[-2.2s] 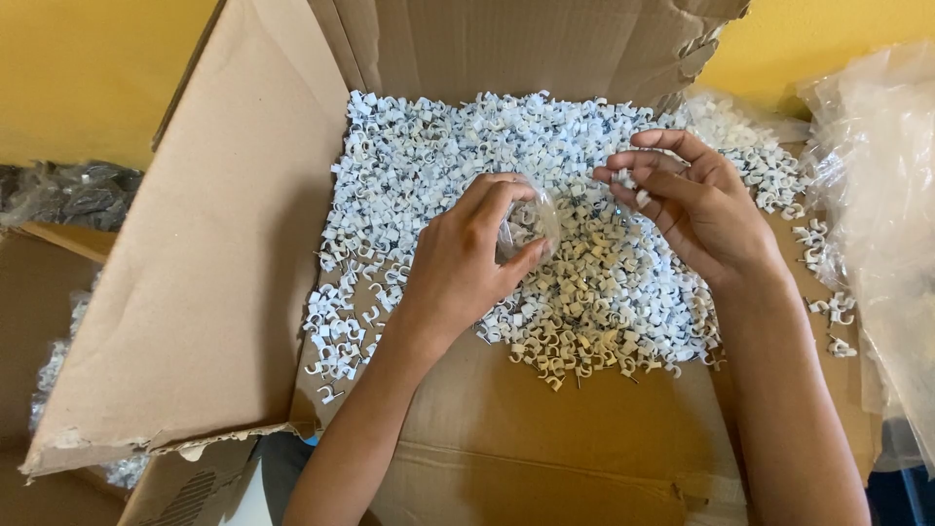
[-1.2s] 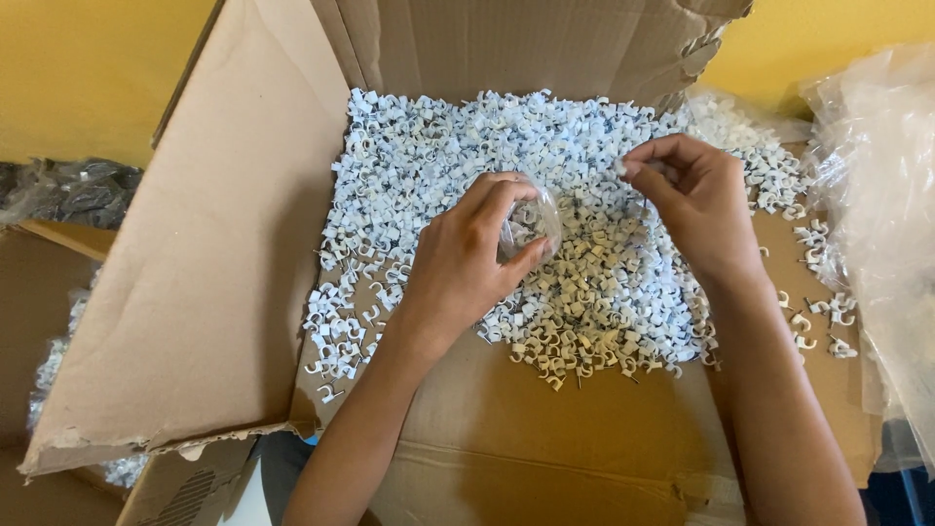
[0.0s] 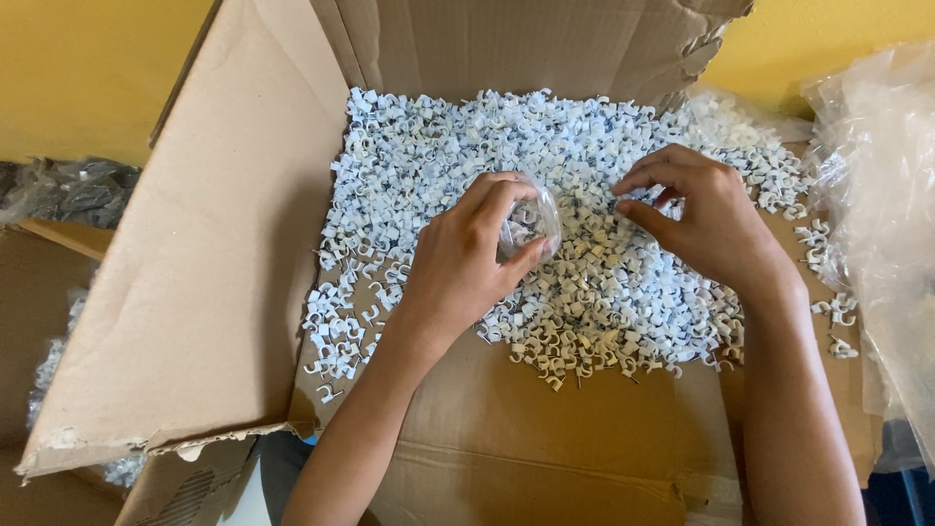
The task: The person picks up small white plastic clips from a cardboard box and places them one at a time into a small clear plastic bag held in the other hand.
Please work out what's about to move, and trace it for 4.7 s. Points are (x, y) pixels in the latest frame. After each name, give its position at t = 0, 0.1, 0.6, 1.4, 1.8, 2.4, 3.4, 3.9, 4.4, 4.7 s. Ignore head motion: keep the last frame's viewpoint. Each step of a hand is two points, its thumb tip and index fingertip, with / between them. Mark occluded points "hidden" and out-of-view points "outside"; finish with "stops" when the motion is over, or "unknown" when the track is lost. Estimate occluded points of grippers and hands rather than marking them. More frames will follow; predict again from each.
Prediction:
white cable clip: hidden hidden (632, 171) (654, 154) hidden hidden hidden hidden hidden hidden
white cable clip: hidden hidden hidden hidden hidden hidden (605, 187) (644, 183) (656, 184) hidden
right hand: (620, 206)/(613, 190) (618, 202)/(616, 192) (645, 167)/(636, 167) (665, 151)/(669, 160) (573, 236)/(570, 199) (569, 223)/(568, 208) (607, 194)/(603, 176) (646, 196)/(648, 182) (652, 188)/(658, 182) (659, 175)/(627, 168)

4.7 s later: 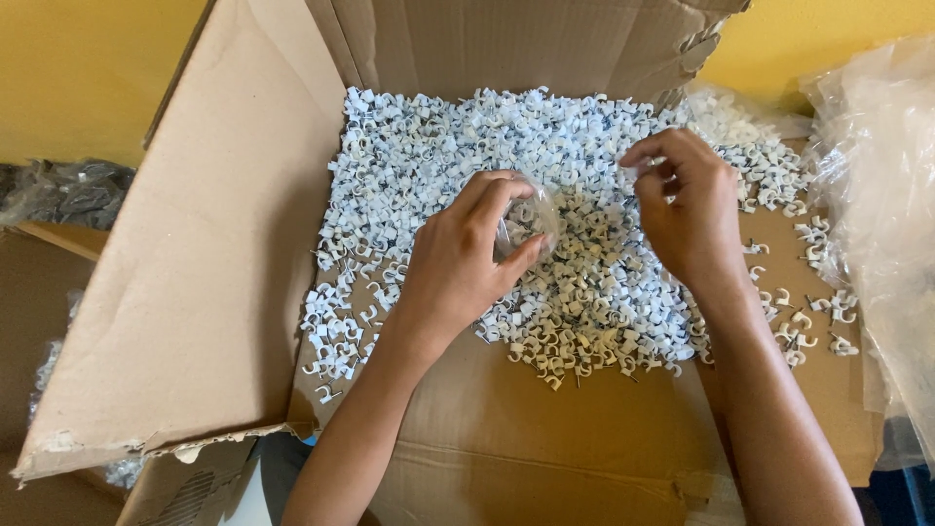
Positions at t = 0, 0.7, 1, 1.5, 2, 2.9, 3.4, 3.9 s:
small clear plastic bag: (526, 218) (528, 218) (528, 219) (519, 211) (485, 179) (503, 196) stops
white cable clip: hidden (588, 197) (613, 180) (614, 163) hidden hidden hidden hidden
bunch of white cable clips: hidden hidden hidden hidden hidden (595, 172) (612, 176) (613, 178)
left hand: (545, 243)/(524, 195) (543, 246)/(523, 197) (543, 245)/(523, 199) (538, 238)/(515, 186) (508, 186)/(475, 153) (525, 208)/(493, 170) stops
right hand: (658, 172)/(626, 165) (585, 208)/(591, 195) (618, 181)/(624, 184) (626, 164)/(624, 156) (536, 282)/(521, 239) (601, 196)/(604, 164) (625, 179)/(611, 160) (613, 195)/(612, 153)

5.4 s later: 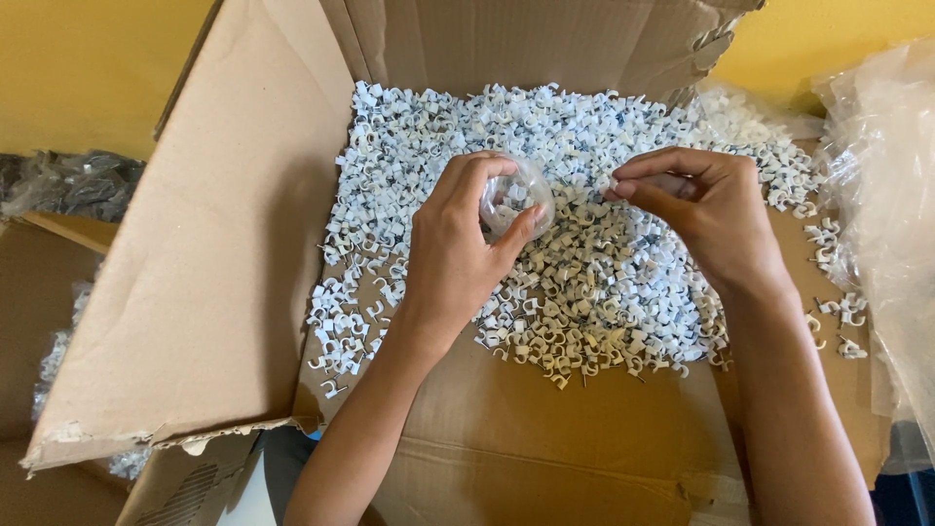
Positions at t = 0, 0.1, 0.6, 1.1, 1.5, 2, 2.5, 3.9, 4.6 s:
small clear plastic bag: (516, 197) (518, 198) (541, 221) (546, 225) (535, 217) (536, 217) (536, 218) (537, 220) (531, 206)
white cable clip: (612, 183) (623, 179) (639, 178) (565, 193) hidden hidden hidden hidden hidden
white cable clip: hidden hidden hidden hidden hidden (612, 180) (672, 167) hidden hidden
left hand: (541, 208)/(515, 169) (544, 208)/(515, 169) (568, 245)/(543, 195) (574, 256)/(548, 195) (561, 237)/(533, 192) (561, 239)/(534, 191) (562, 238)/(532, 195) (565, 242)/(535, 197) (553, 232)/(529, 177)
right hand: (621, 189)/(618, 176) (635, 189)/(633, 177) (654, 181)/(642, 164) (583, 211)/(579, 198) (593, 211)/(591, 180) (621, 189)/(621, 177) (675, 177)/(673, 160) (642, 172)/(647, 179) (595, 191)/(606, 153)

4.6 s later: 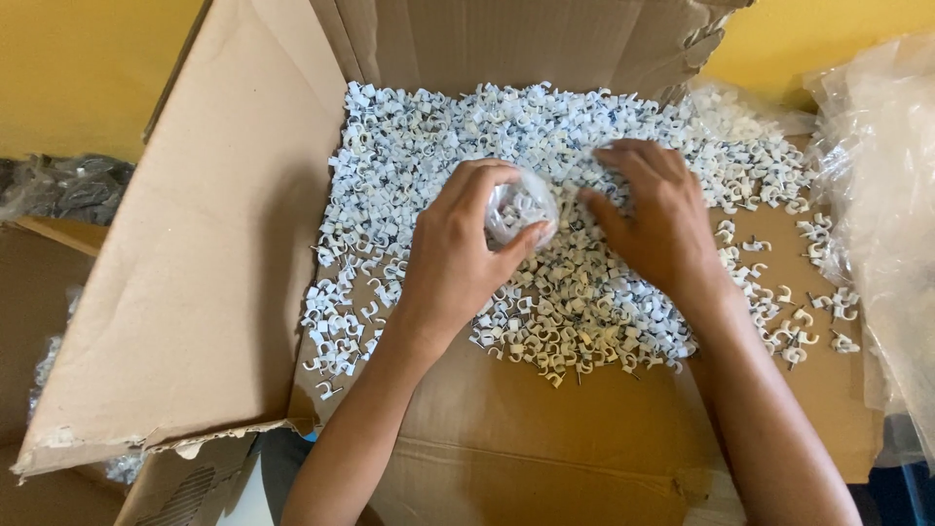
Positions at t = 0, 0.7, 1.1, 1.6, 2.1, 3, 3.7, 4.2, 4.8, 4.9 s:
bunch of white cable clips: hidden (603, 173) (615, 164) (619, 184) (618, 191) hidden hidden hidden hidden hidden
white cable clip: hidden hidden hidden hidden hidden hidden hidden (624, 176) (637, 160) (634, 159)
right hand: (586, 191)/(596, 152) (604, 176)/(608, 167) (628, 180)/(621, 148) (623, 168)/(618, 147) (621, 170)/(631, 137) (605, 201)/(606, 184) (628, 218)/(616, 194) (638, 175)/(629, 164) (647, 160)/(644, 156) (643, 160)/(636, 157)

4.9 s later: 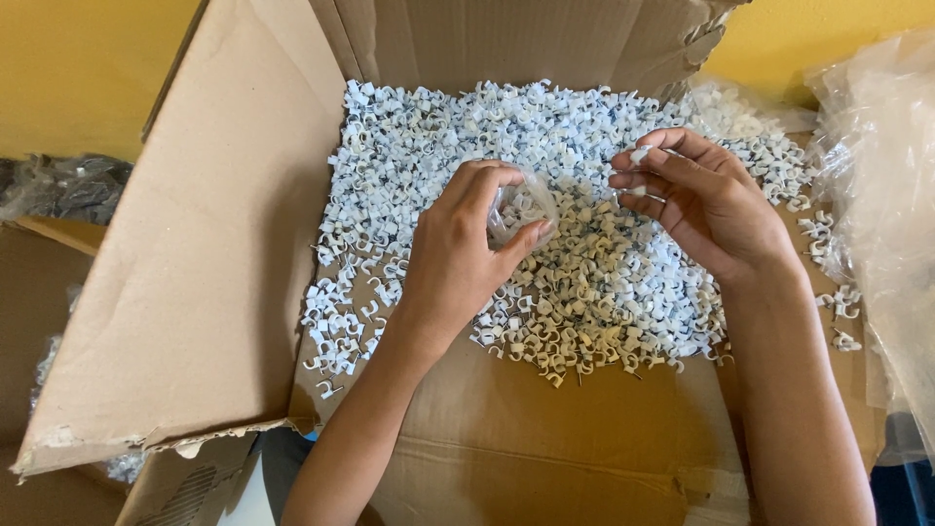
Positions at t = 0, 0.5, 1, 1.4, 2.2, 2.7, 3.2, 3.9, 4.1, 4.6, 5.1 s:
small clear plastic bag: (522, 207) (527, 213) (529, 214) (528, 210) (527, 211) (528, 212) (527, 210) (525, 206) (513, 188) stops
white cable clip: hidden hidden hidden hidden (629, 165) (628, 160) (620, 176) (643, 147) hidden hidden hidden
left hand: (549, 225)/(521, 183) (557, 235)/(524, 181) (557, 238)/(525, 182) (553, 232)/(525, 181) (552, 234)/(524, 183) (552, 233)/(525, 182) (553, 231)/(525, 182) (553, 229)/(524, 176) (537, 205)/(506, 156) (537, 196)/(505, 157) (538, 198)/(505, 157)
right hand: (647, 156)/(641, 153) (639, 156)/(638, 154) (624, 157)/(616, 149) (581, 209)/(574, 181) (654, 153)/(630, 145) (635, 172)/(633, 149) (633, 167)/(630, 155) (651, 145)/(666, 134) (605, 183)/(611, 157) (581, 213)/(573, 192) (603, 190)/(622, 164)

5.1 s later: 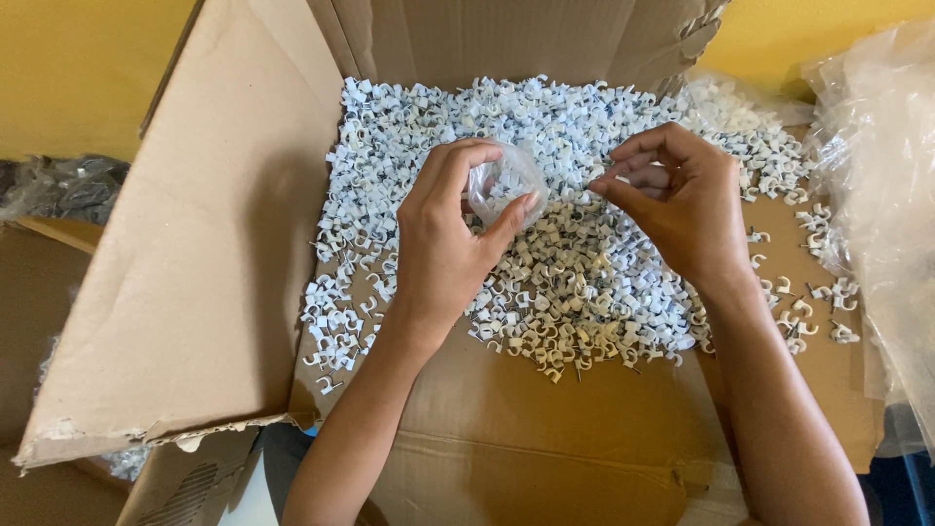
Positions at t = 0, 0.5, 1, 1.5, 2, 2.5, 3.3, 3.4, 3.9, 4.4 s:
small clear plastic bag: (507, 184) (507, 186) (508, 186) (507, 183) (506, 186) (502, 184) (499, 184) (500, 185) (520, 198) (512, 192)
white cable clip: (595, 181) (613, 173) hidden hidden hidden hidden hidden hidden hidden hidden
white cable clip: hidden hidden hidden (553, 216) (593, 193) hidden hidden hidden hidden hidden
left hand: (532, 194)/(499, 153) (530, 195)/(500, 155) (531, 196)/(498, 155) (530, 195)/(500, 155) (532, 197)/(500, 154) (526, 193)/(494, 154) (524, 188)/(492, 157) (524, 191)/(494, 158) (557, 217)/(518, 164) (539, 208)/(505, 156)
right hand: (599, 187)/(617, 160) (622, 173)/(624, 163) (611, 171)/(613, 145) (560, 227)/(554, 208) (607, 192)/(593, 190) (534, 243)/(542, 229) (573, 214)/(568, 184) (580, 208)/(576, 182) (578, 204)/(588, 184) (577, 201)/(562, 190)

